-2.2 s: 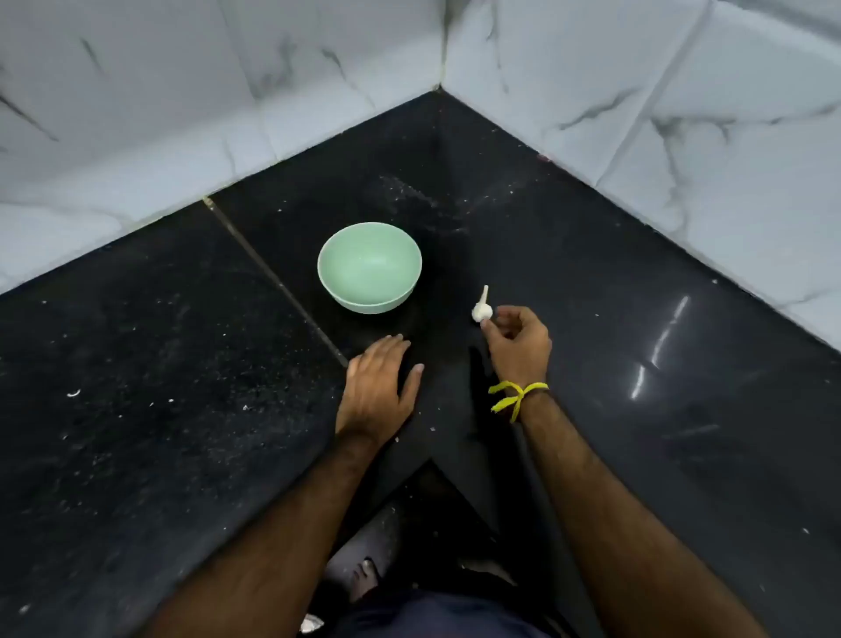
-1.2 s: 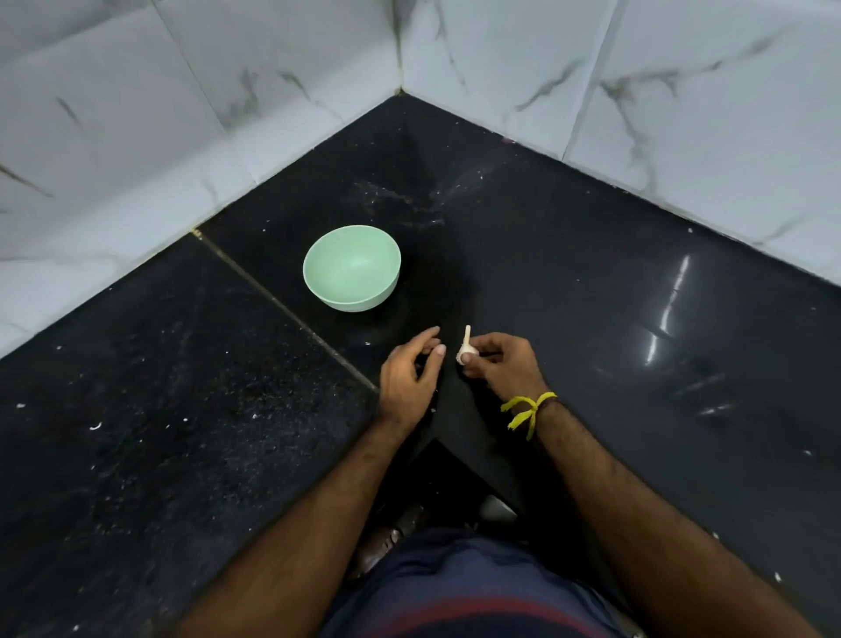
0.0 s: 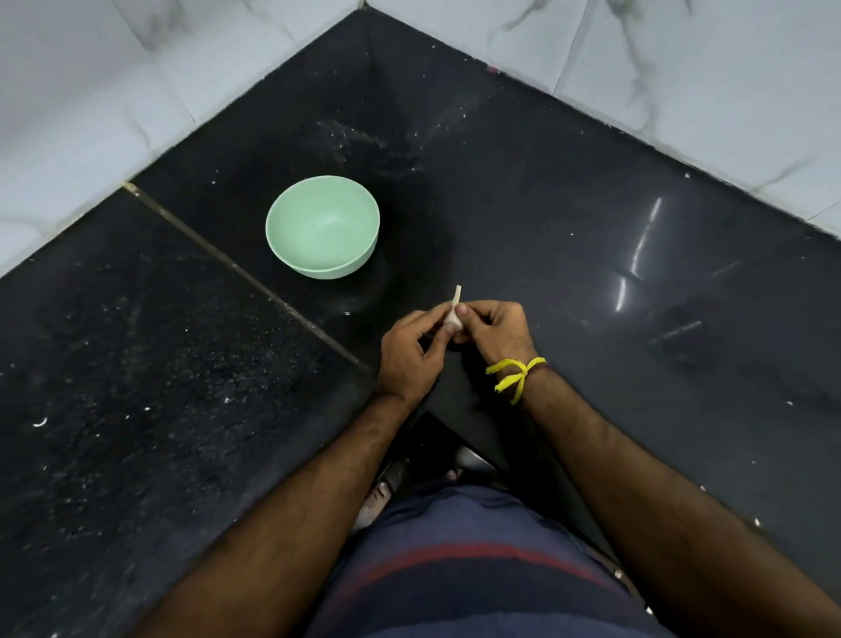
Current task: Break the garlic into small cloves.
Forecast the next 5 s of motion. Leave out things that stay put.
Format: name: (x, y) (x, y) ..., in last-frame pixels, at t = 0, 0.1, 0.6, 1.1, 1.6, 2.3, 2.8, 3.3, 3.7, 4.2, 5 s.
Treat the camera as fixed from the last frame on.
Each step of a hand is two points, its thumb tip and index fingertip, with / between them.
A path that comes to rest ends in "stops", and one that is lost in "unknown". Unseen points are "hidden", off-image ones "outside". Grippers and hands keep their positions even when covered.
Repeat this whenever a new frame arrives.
white garlic bulb: (453, 318) (453, 319) (454, 311) (445, 315) (451, 316) (452, 307) (447, 302) (447, 299) (454, 304) stops
left hand: (450, 322)/(447, 303) (450, 321)/(450, 301) (445, 316)/(447, 296) (446, 316)/(443, 301) (440, 316)/(448, 300) (455, 313)/(446, 305) (443, 304)/(440, 304) (440, 305)/(446, 299) (459, 311)/(449, 294) (456, 297)/(451, 311) (448, 303)/(451, 304)
right hand: (458, 309)/(448, 311) (458, 316)/(447, 314) (453, 317)/(444, 314) (434, 328)/(448, 319) (448, 325)/(457, 320) (459, 309)/(445, 317) (456, 301)/(440, 315) (447, 311)/(444, 302) (455, 307)/(447, 303) (466, 296)/(452, 316) (463, 309)/(462, 307)

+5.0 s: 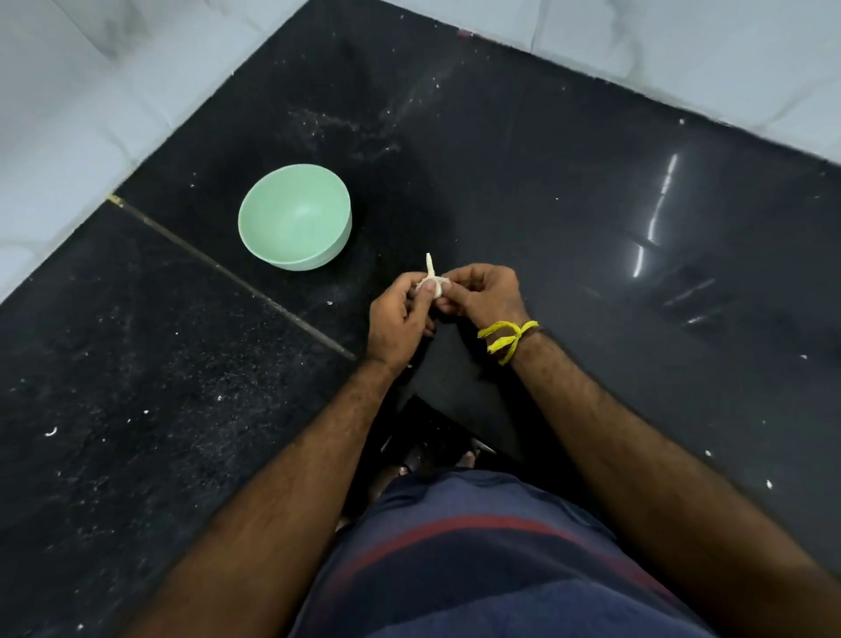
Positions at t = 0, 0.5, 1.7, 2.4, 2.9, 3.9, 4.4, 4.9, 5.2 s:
white garlic bulb: (432, 284) (422, 291) (426, 293) (418, 303) (411, 286) (419, 312) (419, 314) (411, 309) (411, 302)
garlic clove with long thin tail: hidden hidden hidden hidden (460, 267) (477, 270) stops
left hand: (427, 283)/(432, 284) (422, 288)/(424, 290) (438, 302)/(430, 296) (443, 304)/(437, 300) (433, 279)/(425, 271) (427, 320)/(427, 311) (425, 320)/(422, 312) (418, 316)/(419, 310) (418, 306)/(417, 301)
right hand: (443, 288)/(442, 286) (463, 270)/(460, 272) (442, 299)/(436, 292) (440, 305)/(443, 299) (467, 273)/(466, 269) (435, 322)/(431, 313) (437, 313)/(427, 318) (441, 307)/(444, 301) (471, 285)/(462, 289)

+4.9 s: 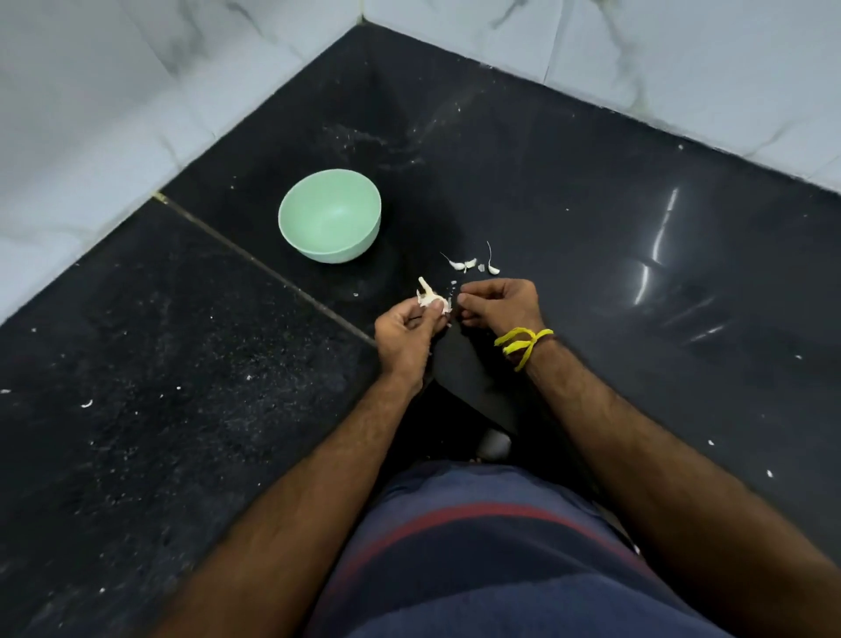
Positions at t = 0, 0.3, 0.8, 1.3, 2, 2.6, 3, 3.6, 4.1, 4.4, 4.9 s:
white garlic bulb: (432, 301) (433, 295) (435, 298) (440, 292) stops
left hand: (439, 308)/(440, 302) (439, 299)/(438, 294) (434, 307)/(432, 297) (446, 303)/(441, 294) (441, 297)/(441, 289) (457, 288)/(459, 280) (456, 279)/(459, 291) (452, 282)/(455, 277) (452, 286)/(454, 279) (450, 287)/(457, 285) (438, 287)/(450, 288)
right hand: (460, 300)/(463, 296) (488, 282)/(481, 285) (450, 296)/(449, 292) (450, 295)/(448, 295) (450, 300)/(442, 297) (460, 285)/(443, 297) (462, 284)/(445, 294) (458, 282)/(439, 289) (457, 279)/(441, 298) (459, 284)/(440, 289) (454, 279)/(436, 296)

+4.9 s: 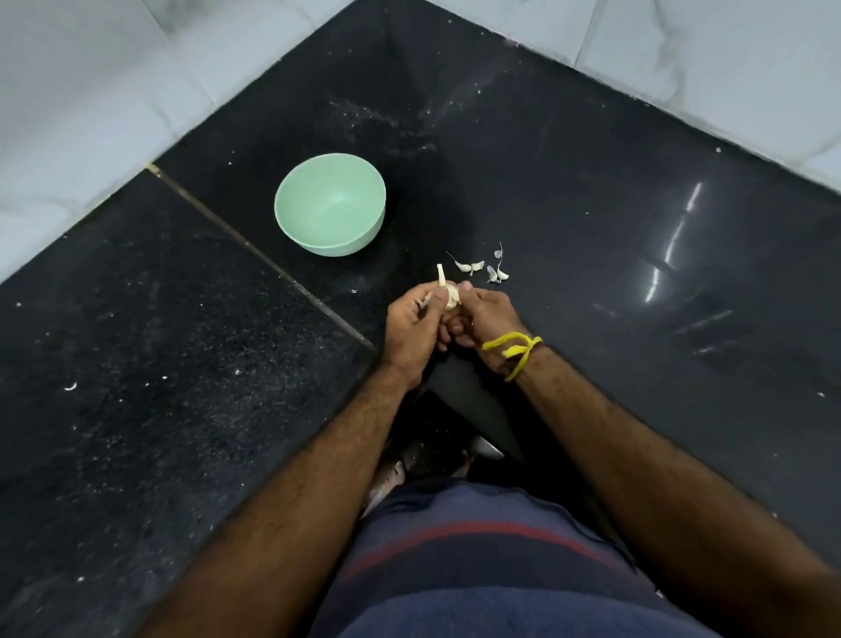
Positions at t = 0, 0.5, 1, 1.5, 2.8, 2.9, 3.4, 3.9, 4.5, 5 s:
white garlic bulb: (447, 296) (452, 299) (452, 310) (456, 314) (462, 308) (461, 309) (457, 309) (459, 312) (451, 305) (456, 309)
left hand: (441, 291)/(454, 292) (442, 301)/(452, 303) (453, 299)/(455, 313) (470, 300)/(464, 316) (471, 301)/(469, 307) (471, 301)/(466, 307) (462, 296)/(460, 306) (465, 303)/(467, 305) (452, 297)/(456, 299) (459, 303)/(458, 309)
right hand: (459, 283)/(438, 300) (468, 292)/(464, 296) (463, 291)/(458, 284) (468, 299)/(470, 300) (480, 299)/(477, 297) (481, 300)/(479, 302) (496, 275)/(496, 271) (485, 293)/(479, 295) (458, 310)/(461, 309) (485, 297)/(482, 301)

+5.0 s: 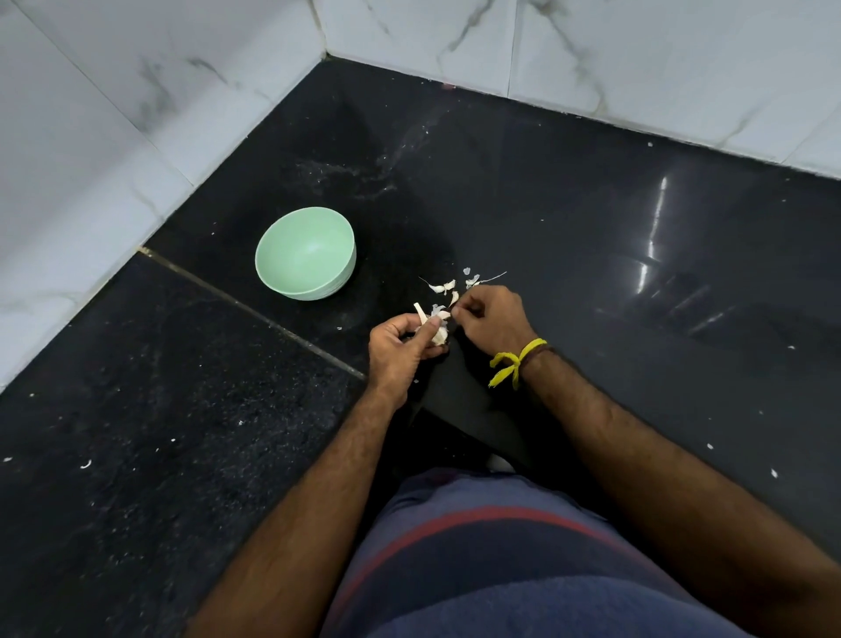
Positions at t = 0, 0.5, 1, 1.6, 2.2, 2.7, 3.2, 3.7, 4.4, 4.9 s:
white garlic bulb: (435, 328) (438, 332) (430, 325) (434, 326) (431, 326) (425, 320) (422, 322) (424, 316) (419, 324) (405, 321)
left hand: (436, 322)/(437, 327) (440, 317)/(441, 328) (421, 319)/(427, 317) (428, 330)/(427, 319) (419, 328)/(413, 315) (435, 326)/(431, 320) (425, 325)/(424, 324) (426, 316)/(419, 317) (410, 312)/(403, 319) (396, 313)/(396, 323)
right hand: (459, 312)/(457, 316) (451, 314)/(449, 307) (452, 311)/(446, 305) (436, 336)/(444, 329) (444, 326)/(438, 318) (438, 326)/(439, 321) (442, 321)/(437, 318) (443, 317)/(441, 316) (431, 329)/(430, 319) (438, 309)/(442, 311)

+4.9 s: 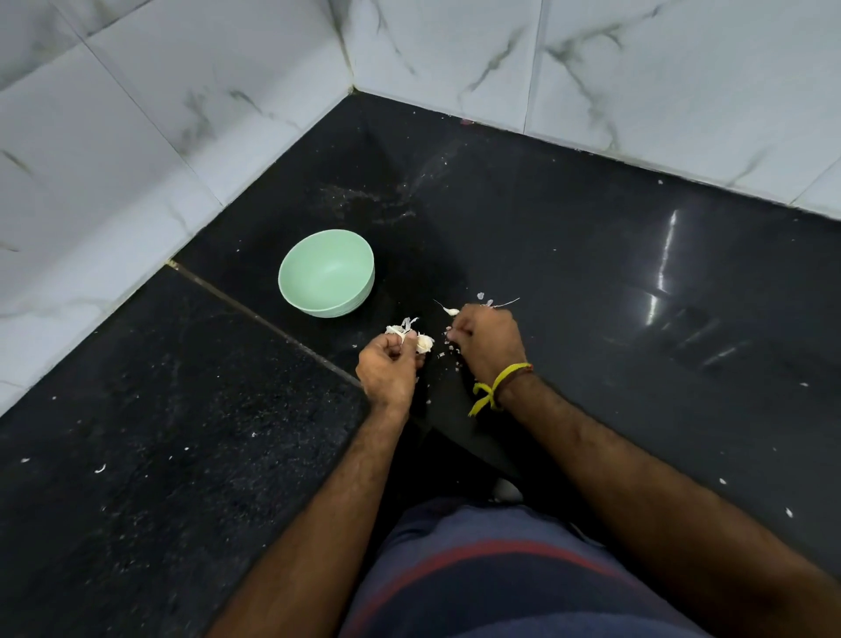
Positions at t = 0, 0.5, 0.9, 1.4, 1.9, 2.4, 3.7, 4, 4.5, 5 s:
left hand: (410, 334)/(410, 343) (429, 336)/(431, 340) (431, 335)/(427, 340) (430, 338)/(431, 343) (429, 337)/(433, 339) (420, 332)/(414, 348) (430, 338)/(430, 344) (439, 343)/(433, 334) (443, 351)/(436, 338) (434, 346)/(426, 335)
right hand: (452, 331)/(456, 333) (439, 340)/(439, 341) (451, 335)/(452, 338) (434, 341)/(437, 342) (444, 341)/(440, 340) (458, 318)/(456, 315) (432, 340)/(437, 337) (439, 339)/(437, 337) (443, 342)/(433, 333) (438, 334)/(434, 336)

